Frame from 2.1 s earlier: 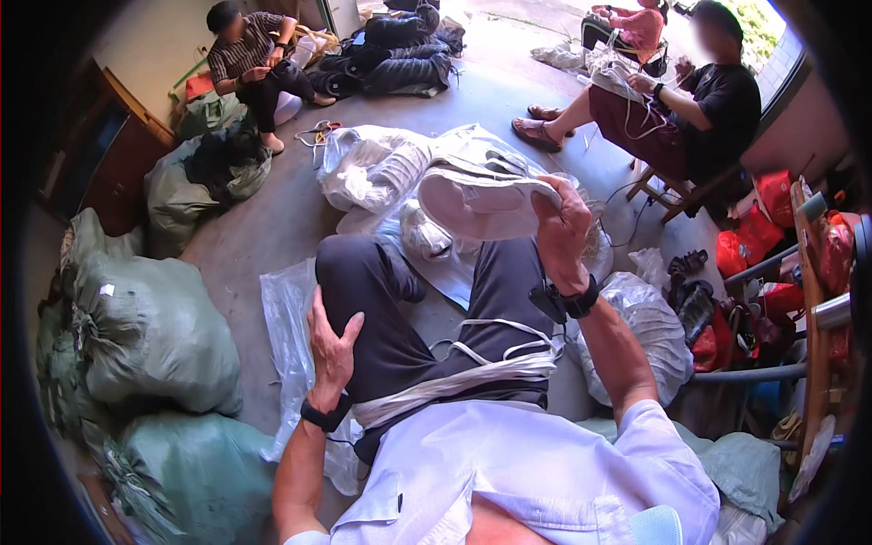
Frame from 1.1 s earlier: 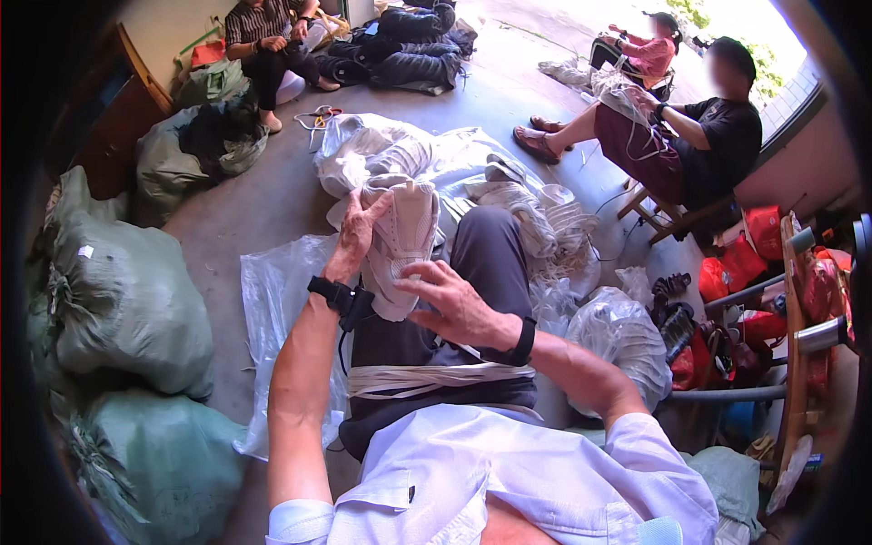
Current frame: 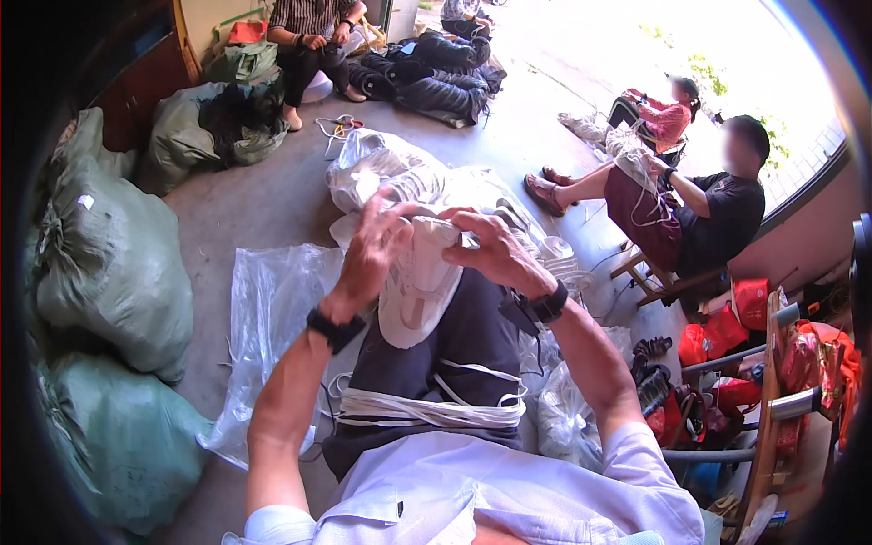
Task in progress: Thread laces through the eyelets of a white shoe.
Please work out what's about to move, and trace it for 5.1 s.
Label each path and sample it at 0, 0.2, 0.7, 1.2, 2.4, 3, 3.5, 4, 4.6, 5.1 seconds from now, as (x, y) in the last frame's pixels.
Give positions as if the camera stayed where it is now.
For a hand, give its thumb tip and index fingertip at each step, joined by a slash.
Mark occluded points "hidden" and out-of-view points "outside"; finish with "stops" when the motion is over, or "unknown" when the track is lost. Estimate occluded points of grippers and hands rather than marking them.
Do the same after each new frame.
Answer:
white sneaker: (420, 277) (419, 276) (419, 277) (417, 278) (436, 260) (425, 282) (430, 283) (425, 276) stops
flat white shoelace: (477, 368) (477, 368) (477, 368) (477, 368) (477, 368) (477, 368) (477, 368) (477, 368) (475, 362) (532, 321)
left hand: (402, 226)/(392, 195) (422, 231)/(407, 221) (409, 233)/(405, 221) (438, 248)/(415, 206) (398, 239)/(403, 236) (441, 283)/(419, 213) (435, 296)/(409, 218) (427, 295)/(399, 218) (425, 325)/(429, 280) (425, 329)/(425, 351)
right hand: (448, 261)/(447, 237) (447, 255)/(455, 247) (444, 249)/(451, 222) (449, 256)/(448, 257) (482, 216)/(484, 220) (444, 253)/(454, 246) (446, 258)/(449, 229) (446, 253)/(461, 237) (490, 370)/(497, 365) (638, 302)/(637, 304)

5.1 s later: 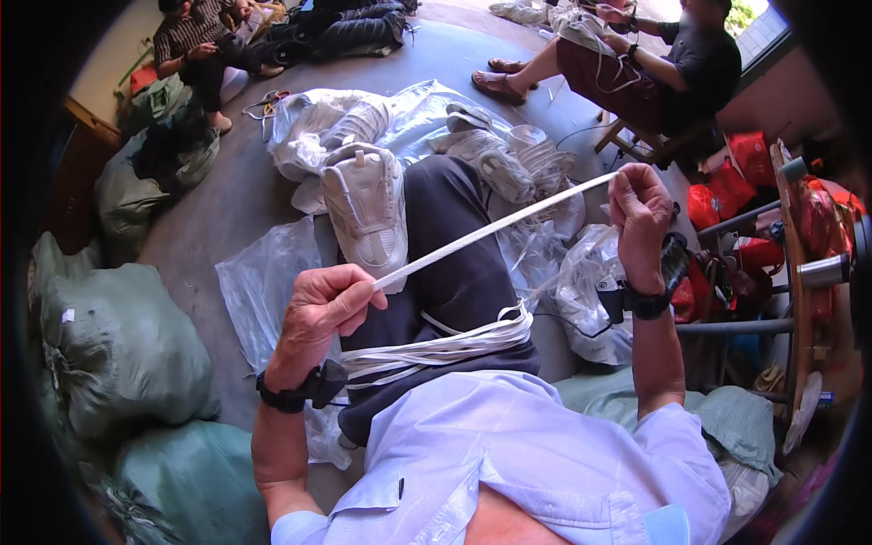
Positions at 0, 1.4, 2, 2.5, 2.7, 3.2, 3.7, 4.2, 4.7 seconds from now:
flat white shoelace: (497, 226) (408, 272) (398, 244) (389, 222) (388, 223) (385, 224) (385, 227) (384, 224) (459, 229)
left hand: (369, 280)/(380, 303) (389, 269)/(397, 269) (356, 234)/(347, 231) (366, 227)/(339, 218) stops
right hand: (619, 173)/(618, 175) (422, 264)/(412, 260) (402, 246)/(405, 242) (395, 224)/(400, 220) (394, 222)/(400, 219) (394, 226)/(391, 219) (395, 216)/(394, 212) (399, 220)/(396, 217) (393, 231)/(391, 221)

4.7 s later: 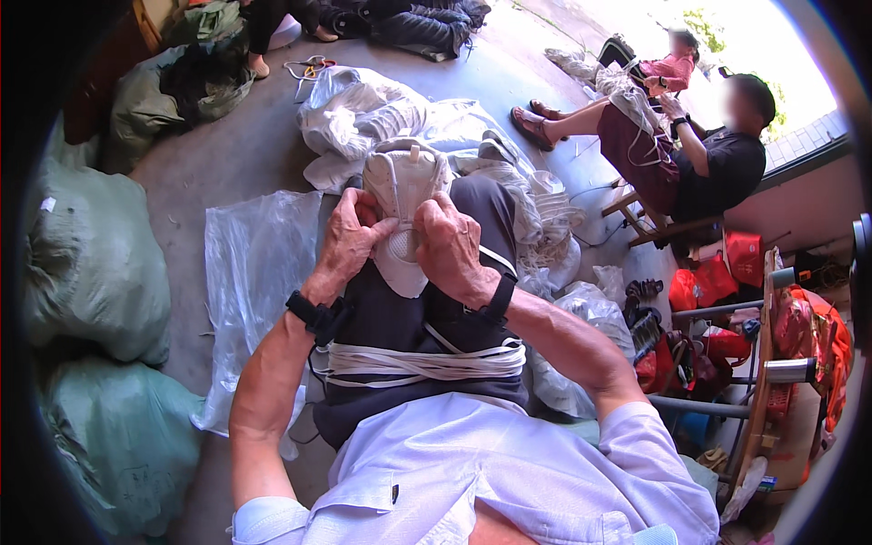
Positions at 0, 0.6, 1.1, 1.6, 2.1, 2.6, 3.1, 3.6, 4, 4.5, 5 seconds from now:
flat white shoelace: (490, 255) (494, 259) (406, 224) (367, 212) (346, 205) (356, 211) (232, 226) (271, 230) (407, 220) (513, 269) (585, 313)
left hand: (397, 223)/(378, 207) (397, 223)/(397, 218) (391, 220)/(391, 217) (293, 195)/(292, 198) (280, 191)/(302, 188) (275, 186)/(285, 185) unknown
right hand: (424, 235)/(427, 225) (425, 226)/(423, 222) (424, 205)/(422, 183) (423, 199)/(413, 182) (422, 200)/(409, 181) (420, 200)/(409, 182) (418, 197)/(404, 178) (441, 247)/(441, 239) (643, 264)/(633, 273) (768, 322)/(762, 314) (763, 317)/(759, 304)

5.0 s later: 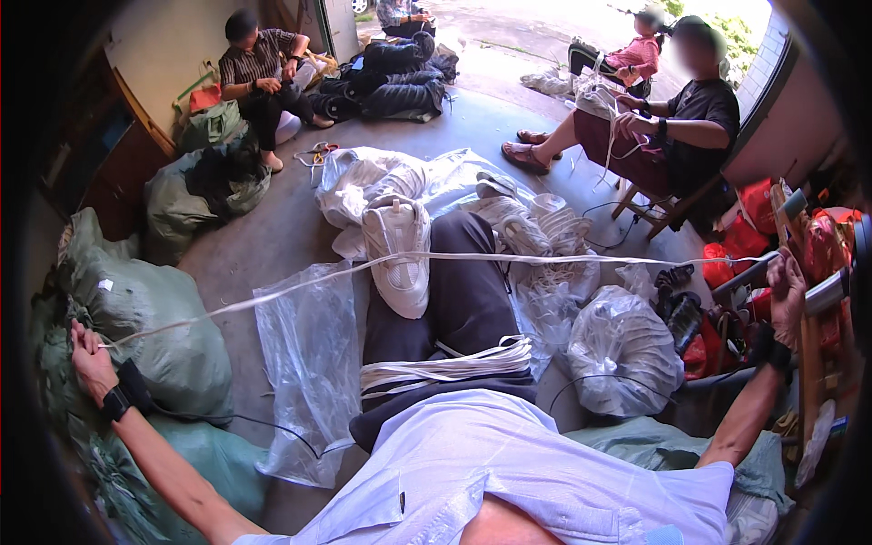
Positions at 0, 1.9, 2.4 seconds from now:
left hand: (63, 340)/(65, 330) (438, 334)/(446, 324) (442, 334)/(446, 324)
right hand: (776, 250)/(768, 238) (460, 316)/(453, 313) (455, 320)/(446, 313)

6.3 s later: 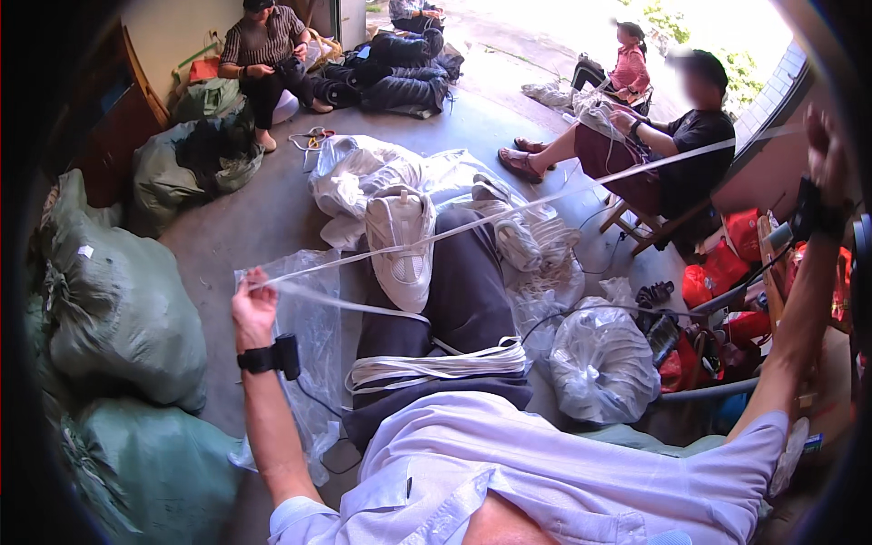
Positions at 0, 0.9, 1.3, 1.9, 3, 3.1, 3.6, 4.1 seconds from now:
white sneaker: (402, 247) (402, 247) (419, 240) (417, 241) stops
flat white shoelace: (443, 234) (425, 252) (435, 254) (431, 256) (430, 248) (429, 250) (447, 261) (459, 260)
left hand: (238, 277)/(247, 269) (407, 241)/(413, 242) (427, 253)/(424, 248) (427, 256)/(423, 251) (431, 260)/(438, 245) (432, 262)/(436, 249) (437, 263)/(440, 246) (442, 259)/(441, 251)

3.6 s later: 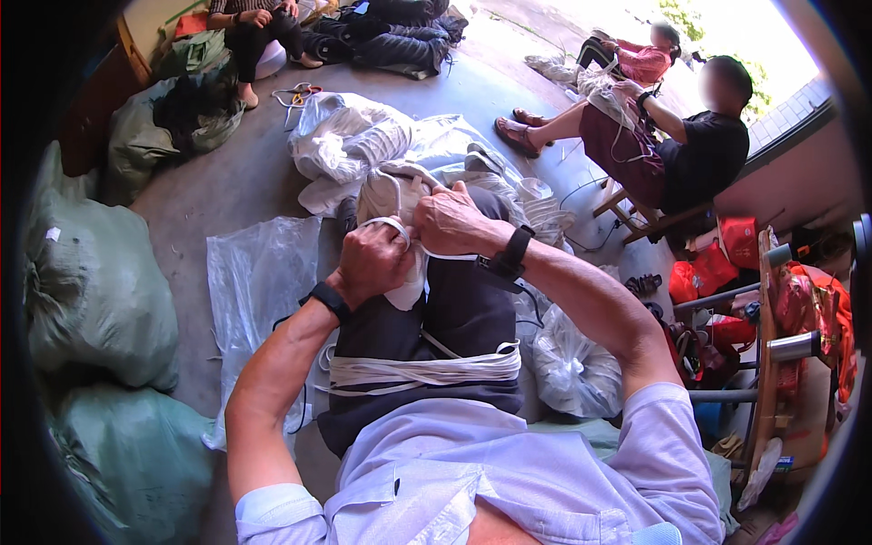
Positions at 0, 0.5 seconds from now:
right hand: (425, 238)/(432, 233) (429, 198)/(432, 204)

